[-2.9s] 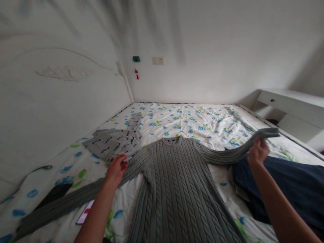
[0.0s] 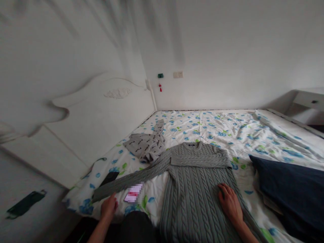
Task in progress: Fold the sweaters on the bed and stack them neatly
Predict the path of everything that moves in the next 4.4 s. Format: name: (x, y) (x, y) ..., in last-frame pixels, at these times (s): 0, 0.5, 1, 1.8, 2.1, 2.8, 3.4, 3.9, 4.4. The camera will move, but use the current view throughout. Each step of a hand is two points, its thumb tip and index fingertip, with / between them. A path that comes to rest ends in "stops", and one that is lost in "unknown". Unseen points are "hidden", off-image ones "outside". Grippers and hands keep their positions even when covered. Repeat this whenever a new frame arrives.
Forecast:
right hand: (220, 192)/(217, 186) (220, 190)/(218, 185) (221, 190)/(218, 185) (231, 168)/(233, 165) (233, 164)/(232, 163) (231, 157)/(229, 154) (228, 157)/(227, 159) (221, 158)/(218, 156) (225, 157)/(226, 153)

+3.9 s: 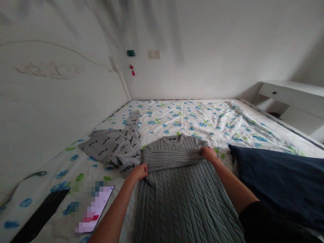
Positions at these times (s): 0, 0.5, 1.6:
left hand: (144, 174)/(146, 172) (145, 172)/(147, 171) (149, 161)/(152, 153)
right hand: (202, 152)/(200, 150) (206, 150)/(207, 146) (206, 168)/(206, 159)

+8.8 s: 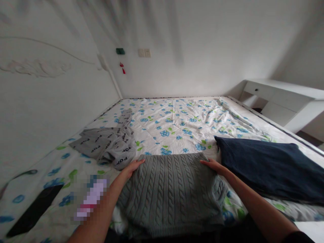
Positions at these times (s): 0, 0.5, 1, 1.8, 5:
gray cable-knit sweater: (173, 189) (173, 189) (173, 188) (173, 185) (174, 178)

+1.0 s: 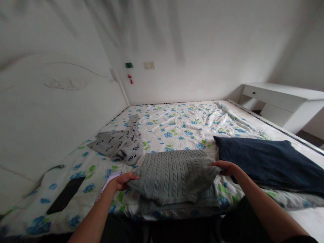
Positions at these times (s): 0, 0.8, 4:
gray cable-knit sweater: (175, 178) (176, 176) (177, 170)
left hand: (142, 181)/(139, 179) (158, 202)/(162, 200) (154, 200)/(144, 202)
right hand: (209, 168)/(212, 169) (198, 200)/(197, 197) (209, 190)/(214, 189)

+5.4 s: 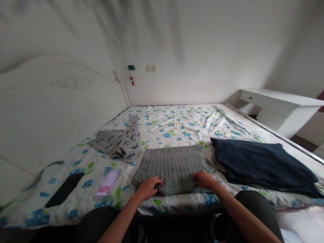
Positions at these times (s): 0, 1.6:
left hand: (155, 190)/(161, 187) (142, 180)/(143, 177)

